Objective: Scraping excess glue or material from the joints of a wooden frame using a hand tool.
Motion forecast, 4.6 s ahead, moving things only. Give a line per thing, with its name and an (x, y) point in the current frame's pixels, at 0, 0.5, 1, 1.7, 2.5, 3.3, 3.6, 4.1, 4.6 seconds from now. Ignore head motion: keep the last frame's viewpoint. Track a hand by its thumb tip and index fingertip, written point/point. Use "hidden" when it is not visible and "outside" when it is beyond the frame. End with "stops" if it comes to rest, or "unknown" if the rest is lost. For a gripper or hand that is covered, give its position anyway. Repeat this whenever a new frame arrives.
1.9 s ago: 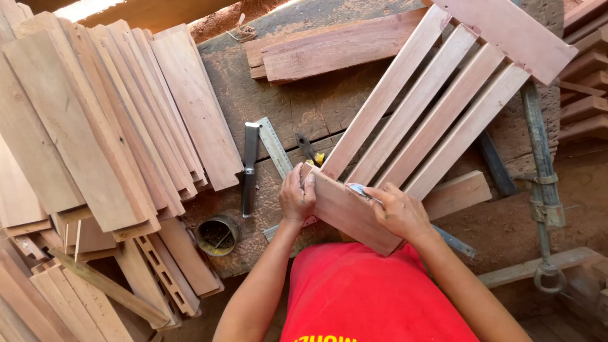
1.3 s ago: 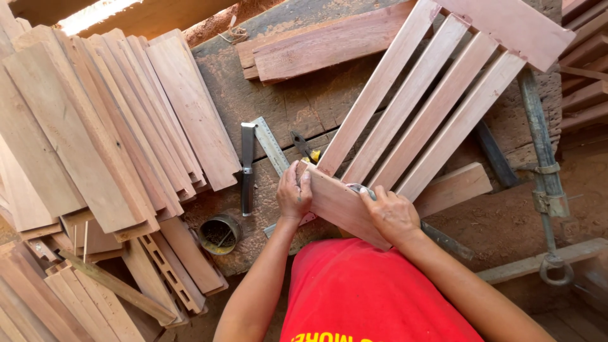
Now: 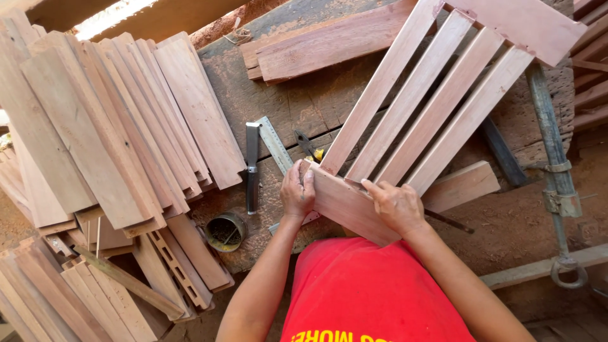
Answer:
thin metal scraper blade: (418, 208) (416, 204) (402, 192) (400, 190) (390, 199) (386, 198) (401, 198) (396, 199) (386, 199)
right hand: (374, 192)/(365, 184) (379, 187)/(365, 178) (361, 183)/(354, 174) (361, 180)/(354, 174) (353, 195)/(344, 188) (352, 187)/(343, 181) (361, 184)/(353, 179) (363, 185)/(355, 178) (353, 180)/(345, 171)

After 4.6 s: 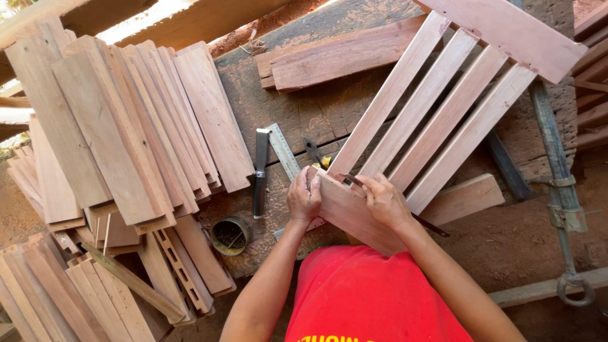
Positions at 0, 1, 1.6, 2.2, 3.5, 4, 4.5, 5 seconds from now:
thin metal scraper blade: (397, 206) (403, 191) (441, 250) (427, 240) (452, 221) (448, 219) (457, 218) (438, 252)
right hand: (364, 187)/(356, 178) (388, 178)/(379, 165) (422, 237)/(416, 226) (392, 225)/(386, 216) (403, 220)/(401, 223) (401, 217)/(395, 208) (410, 217)/(403, 213) (408, 227)/(400, 213)

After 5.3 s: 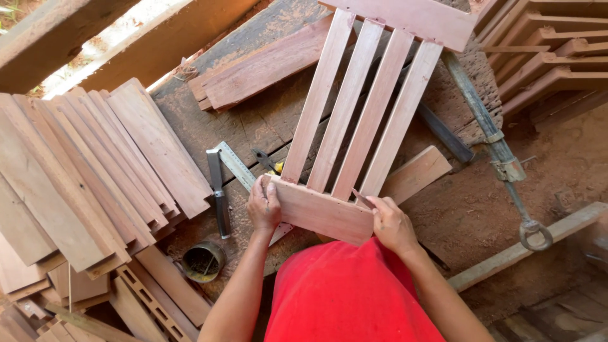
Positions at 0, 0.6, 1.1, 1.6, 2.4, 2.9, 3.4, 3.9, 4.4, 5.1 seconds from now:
thin metal scraper blade: (399, 229) (414, 233) (421, 217) (402, 227) (418, 252) outside outside outside outside outside
left hand: (272, 186)/(263, 176) (274, 184)/(264, 174) (271, 182)/(262, 173) (271, 184)/(260, 174) (263, 182)/(244, 174) (292, 210)/(308, 203) (397, 325)/(406, 320) outside outside/(470, 327) outside/(470, 328)
right hand: (374, 212)/(367, 199) (387, 220)/(389, 203) (386, 206)/(381, 202) (359, 209)/(359, 208) (416, 252)/(416, 236) (446, 325)/(456, 313) outside outside outside outside

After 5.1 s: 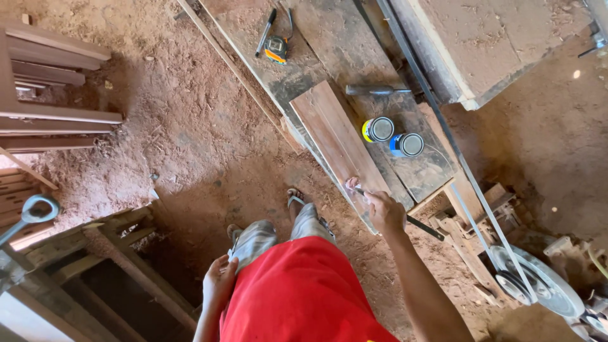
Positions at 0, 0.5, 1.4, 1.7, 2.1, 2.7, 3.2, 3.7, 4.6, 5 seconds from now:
thin metal scraper blade: (397, 212) (386, 197) (233, 239) outside outside outside outside outside outside outside
left hand: (234, 259)/(227, 257) (228, 266)/(223, 265) outside outside outside outside outside outside outside outside
right hand: (374, 201)/(368, 191) (369, 187)/(364, 189) (239, 244)/(226, 240) outside outside outside outside outside outside outside

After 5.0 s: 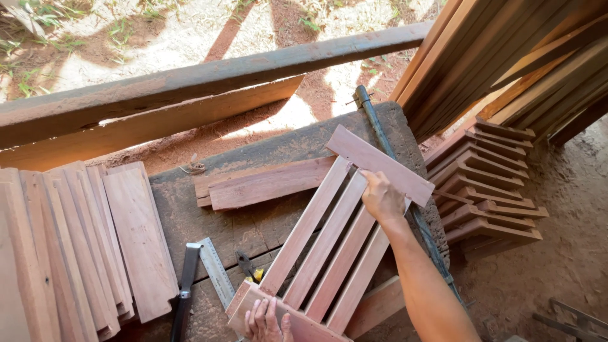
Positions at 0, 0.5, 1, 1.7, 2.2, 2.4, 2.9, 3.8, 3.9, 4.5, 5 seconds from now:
thin metal scraper blade: (393, 199) (390, 192) (396, 194) (396, 196) (389, 204) (391, 205) (364, 222) (351, 239) (354, 246) (387, 285) outside
right hand: (371, 183)/(363, 172) (372, 181)/(363, 169) (375, 172)/(367, 165) (375, 177)/(367, 170) (371, 191)/(363, 179) (372, 184)/(364, 175) (361, 191)/(357, 180) (345, 221)/(337, 208) (351, 230)/(343, 219) (391, 262)/(388, 251) (389, 321)/(384, 305)

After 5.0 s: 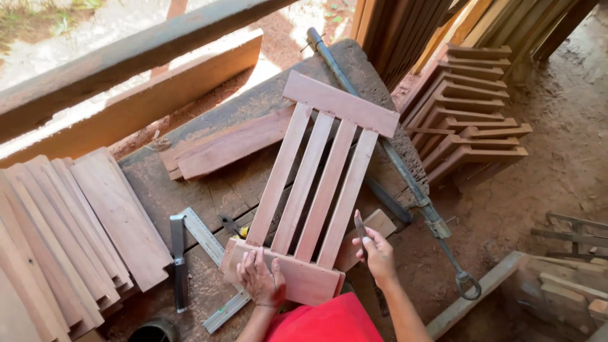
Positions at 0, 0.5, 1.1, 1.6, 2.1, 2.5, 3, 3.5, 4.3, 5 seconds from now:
thin metal scraper blade: (370, 260) (425, 175) (433, 170) (420, 171) (420, 169) (418, 167) (423, 165) (425, 162) (431, 154) (433, 155)
right hand: (367, 239)/(361, 227) (411, 159)/(405, 145) (404, 147)/(395, 138) (397, 149)/(388, 137) (395, 148)/(385, 140) (393, 145)/(386, 138) (395, 144)/(383, 139) (401, 138)/(390, 133) (400, 134)/(389, 130) (405, 141)/(396, 136)

